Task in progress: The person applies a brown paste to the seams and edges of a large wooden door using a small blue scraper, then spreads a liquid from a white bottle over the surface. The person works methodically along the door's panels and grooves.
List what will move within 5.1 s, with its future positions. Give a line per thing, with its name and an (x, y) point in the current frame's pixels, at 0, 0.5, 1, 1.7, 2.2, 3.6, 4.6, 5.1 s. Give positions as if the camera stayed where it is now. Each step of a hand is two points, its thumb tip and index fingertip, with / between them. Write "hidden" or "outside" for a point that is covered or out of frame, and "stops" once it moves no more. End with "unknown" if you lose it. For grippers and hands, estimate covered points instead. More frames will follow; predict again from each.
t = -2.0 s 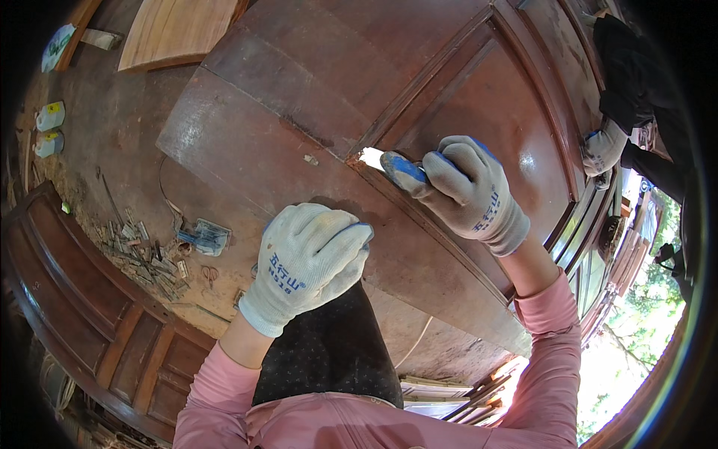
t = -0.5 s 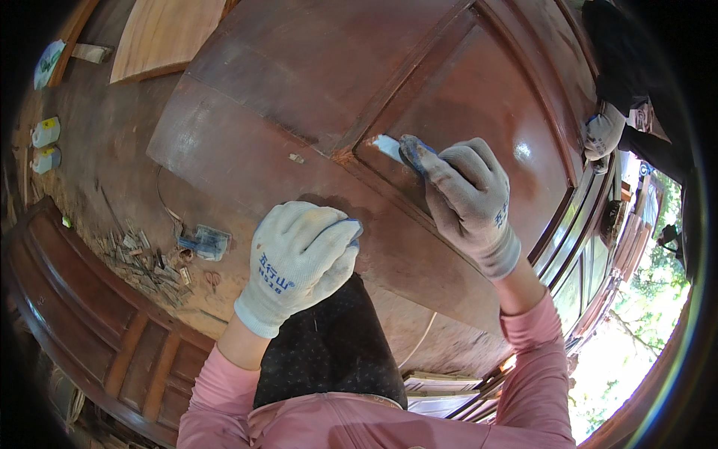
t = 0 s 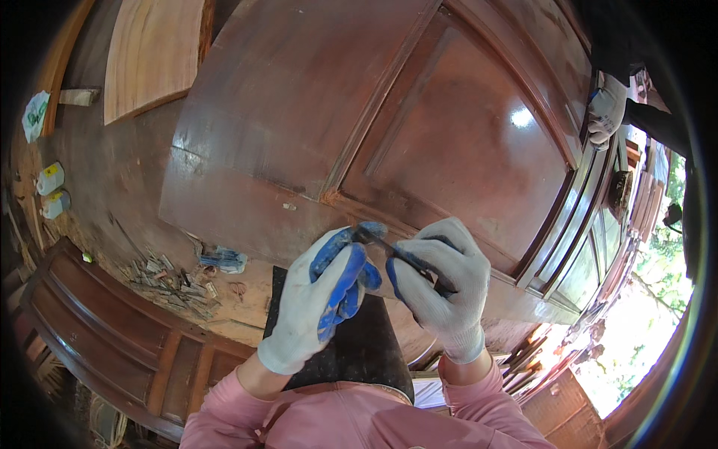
small metal scraper blade: (390, 248) (389, 228) (390, 170) (370, 168) (371, 168) (380, 173) (368, 172) (378, 161)
left hand: (359, 259)/(368, 254) (342, 246)/(365, 234) (313, 254)/(338, 252) (332, 271)/(343, 259) (331, 261)/(346, 253) (327, 249)/(346, 249) (319, 250)/(337, 250) (318, 247)/(334, 248)
right hand: (393, 270)/(398, 250) (375, 242)/(389, 222) (388, 175)/(392, 181) (367, 168)/(381, 180) (369, 165)/(383, 183) (385, 160)/(382, 176) (376, 158)/(375, 184) (380, 159)/(381, 184)

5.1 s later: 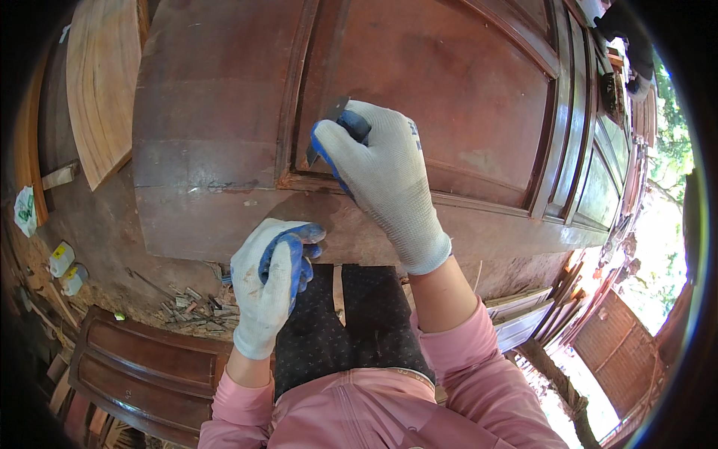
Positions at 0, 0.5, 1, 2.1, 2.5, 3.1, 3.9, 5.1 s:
small metal scraper blade: (323, 132) (359, 185) (357, 202) (315, 194) (313, 193) (279, 200) (285, 201) (305, 209)
left hand: (291, 236)/(312, 232) (295, 252)/(313, 242) (302, 250)/(317, 239) (312, 255)/(319, 238) (313, 256)/(320, 239) (267, 289)/(282, 275) (216, 242)/(229, 227) (219, 248)/(232, 233)
right hand: (323, 130)/(337, 154) (351, 199)/(346, 176) (350, 212)/(339, 183) (343, 224)/(319, 205) (340, 215)/(324, 202) (309, 236)/(285, 218) (317, 237)/(291, 219) (315, 237)/(306, 210)

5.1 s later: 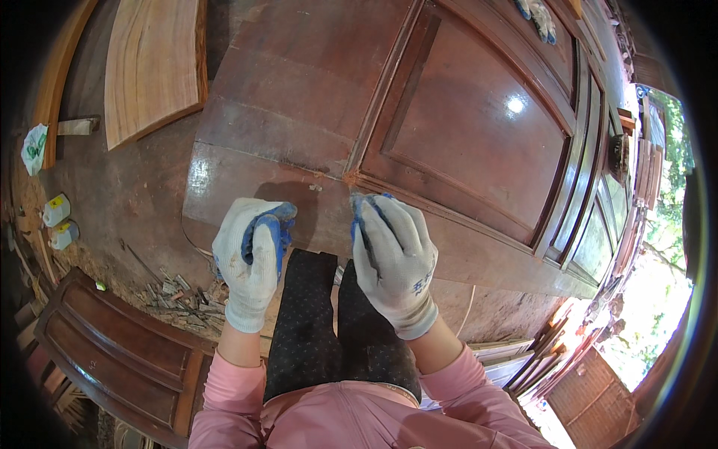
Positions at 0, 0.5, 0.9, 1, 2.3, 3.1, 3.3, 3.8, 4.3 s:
small metal scraper blade: (357, 202) (365, 196) (363, 194) (358, 193) (308, 175) (276, 176) (276, 166) (284, 149) (282, 176)
left hand: (267, 220)/(278, 211) (266, 216)/(277, 207) (267, 216)/(279, 206) (268, 215)/(281, 206) (264, 216)/(277, 206) (226, 217)/(256, 206) (213, 219)/(249, 206) (217, 215)/(250, 204) (216, 213)/(249, 201)
right hand: (359, 231)/(361, 202) (361, 228)/(364, 197) (366, 227)/(365, 202) (367, 227)/(364, 202) (320, 218)/(302, 193) (297, 207)/(274, 192) (299, 201)/(277, 182) (306, 169)/(289, 146) (304, 206)/(280, 189)

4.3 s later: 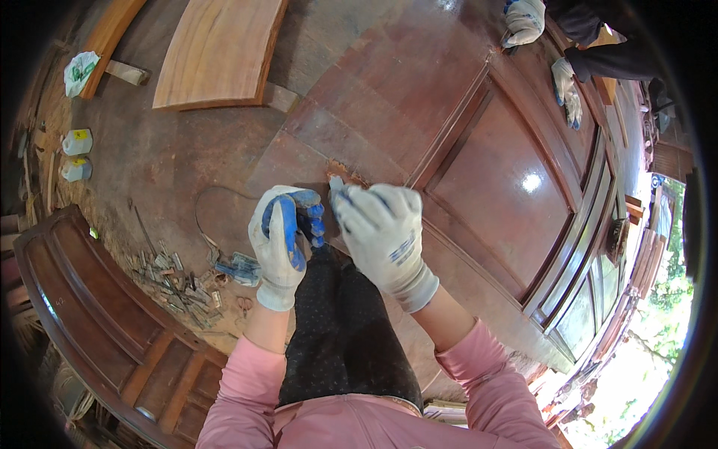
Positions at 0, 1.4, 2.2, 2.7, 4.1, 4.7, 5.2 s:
small metal scraper blade: (338, 189) (296, 162) (325, 156) (328, 158) (303, 151) (285, 159) (311, 153)
left hand: (279, 198)/(308, 199) (246, 196)/(270, 210) (227, 185)/(253, 200) (220, 186)/(244, 201) (218, 185)/(242, 202) (213, 183)/(235, 199) (252, 149)/(286, 129)
right hand: (347, 220)/(335, 198) (297, 204)/(291, 173) (326, 170)/(333, 148) (311, 204)/(311, 168) (299, 196)/(297, 162) (289, 200)/(281, 167) (302, 201)/(301, 166)

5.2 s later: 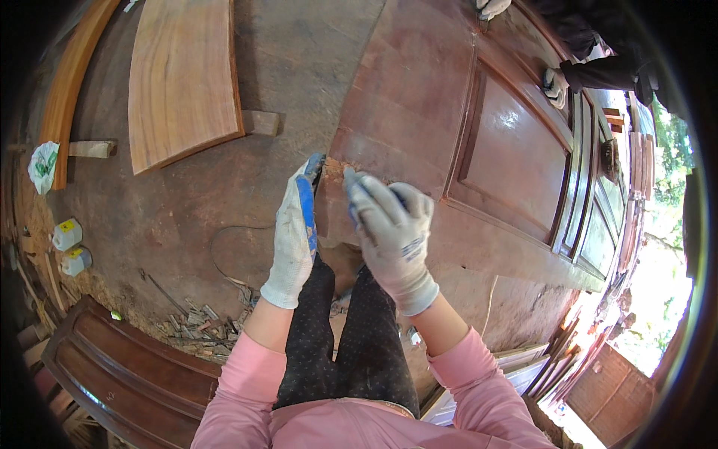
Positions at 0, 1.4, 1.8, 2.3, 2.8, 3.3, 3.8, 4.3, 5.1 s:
small metal scraper blade: (351, 180) (351, 175) (358, 171) (357, 158) (346, 170) (350, 170) (366, 179) (378, 193) (438, 289)
left hand: (296, 195)/(313, 161) (321, 192)/(321, 164) (315, 190)/(319, 162) (316, 193)/(321, 162) (317, 193)/(321, 163) (316, 194)/(318, 164) (315, 192)/(320, 164) (311, 190)/(316, 164) (315, 237)/(312, 229)
right hand: (356, 226)/(349, 195) (379, 213)/(358, 197) (377, 163)/(369, 157) (374, 141)/(367, 147) (372, 192)/(356, 177) (380, 195)/(366, 184) (398, 197)/(378, 187) (403, 220)/(387, 200) (448, 299)/(444, 282)

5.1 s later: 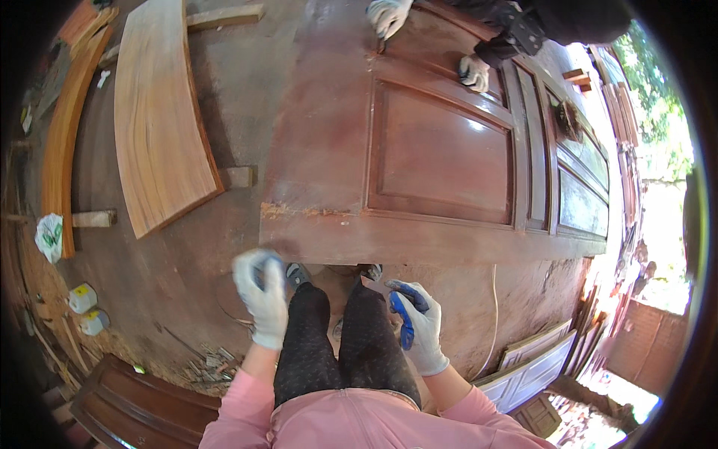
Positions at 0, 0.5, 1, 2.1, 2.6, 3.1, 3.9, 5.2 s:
small metal scraper blade: (380, 287) (386, 304) (451, 324) (580, 272) (582, 219) (589, 153) hidden hidden
left hand: (270, 263)/(268, 257) (388, 313)/(394, 307) (396, 297)/(404, 299) (506, 265)/(516, 246) (494, 269)/(503, 249) (539, 224)/(542, 211) (537, 179)/(534, 170) (538, 178)/(535, 169)
right hand: (391, 295)/(387, 281) (395, 317)/(393, 308) (453, 335)/(449, 327) (583, 275)/(579, 272) (585, 223)/(583, 218) (591, 155)/(587, 154) (557, 113)/(554, 112) (552, 111)/(548, 110)

